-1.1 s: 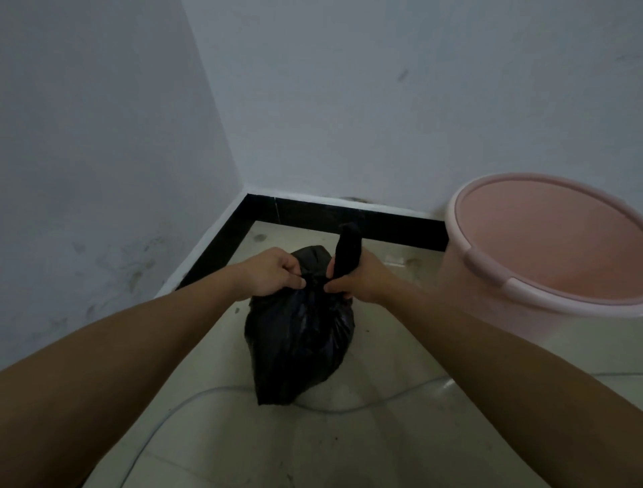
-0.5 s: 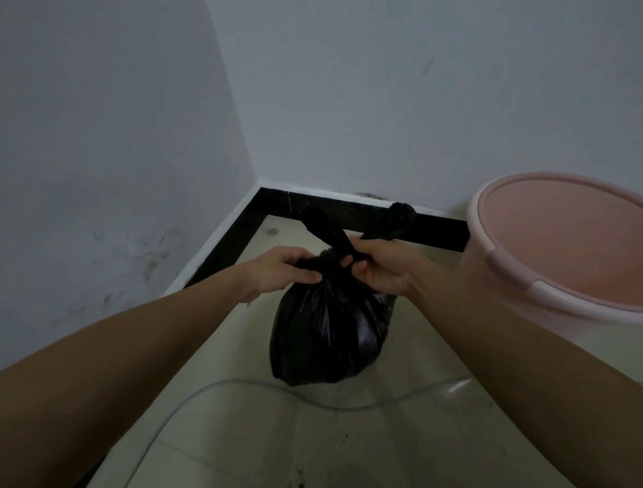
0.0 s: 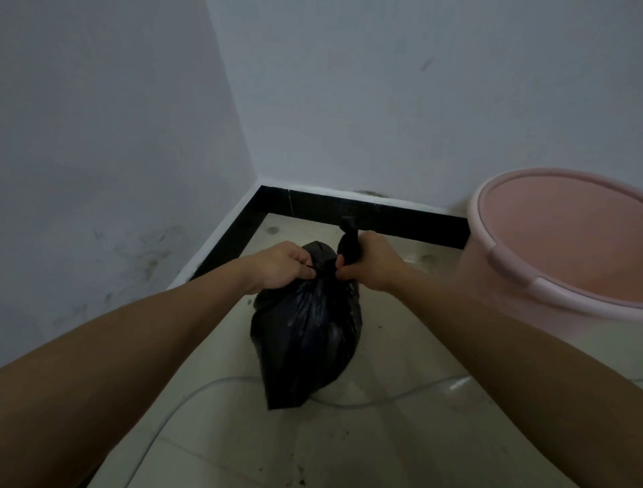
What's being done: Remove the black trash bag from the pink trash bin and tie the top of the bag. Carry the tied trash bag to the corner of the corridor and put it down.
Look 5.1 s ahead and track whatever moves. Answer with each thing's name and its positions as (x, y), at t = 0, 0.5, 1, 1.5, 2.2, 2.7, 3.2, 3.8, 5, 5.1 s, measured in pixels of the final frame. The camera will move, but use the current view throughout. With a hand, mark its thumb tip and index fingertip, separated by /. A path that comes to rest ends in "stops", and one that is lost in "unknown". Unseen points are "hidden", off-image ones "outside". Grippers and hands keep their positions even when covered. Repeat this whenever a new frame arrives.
black trash bag: (305, 330) (351, 344) (359, 346) (361, 339) (338, 318) (331, 302) (332, 190) hidden hidden hidden
left hand: (314, 273)/(309, 280) (312, 301)/(310, 304) (367, 282)/(359, 274) (351, 278)/(352, 281) (309, 282)/(305, 285) (272, 316)/(266, 317) (75, 394)/(77, 400) unknown
right hand: (339, 275)/(340, 269) (333, 283)/(337, 277) (392, 252)/(394, 265) (403, 262)/(398, 270) (402, 237)/(395, 246) (380, 281)/(382, 296) (383, 147)/(356, 160) unknown

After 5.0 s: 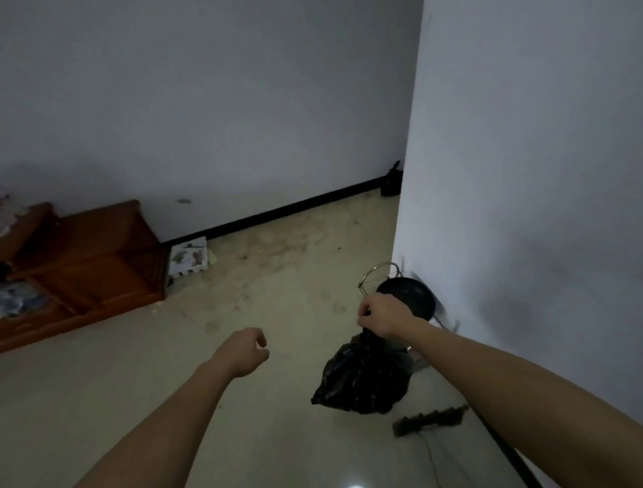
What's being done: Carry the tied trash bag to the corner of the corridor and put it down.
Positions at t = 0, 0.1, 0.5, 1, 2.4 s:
black trash bag: (366, 374) (353, 345) (314, 259) (320, 184) (360, 134)
left hand: (267, 353)/(263, 348) (260, 330)/(255, 328) (251, 235)/(248, 236) (276, 164)/(276, 167) (346, 127)/(345, 129)
right hand: (360, 323)/(360, 322) (345, 291)/(345, 291) (319, 218)/(319, 216) (326, 160)/(325, 161) (367, 130)/(366, 133)

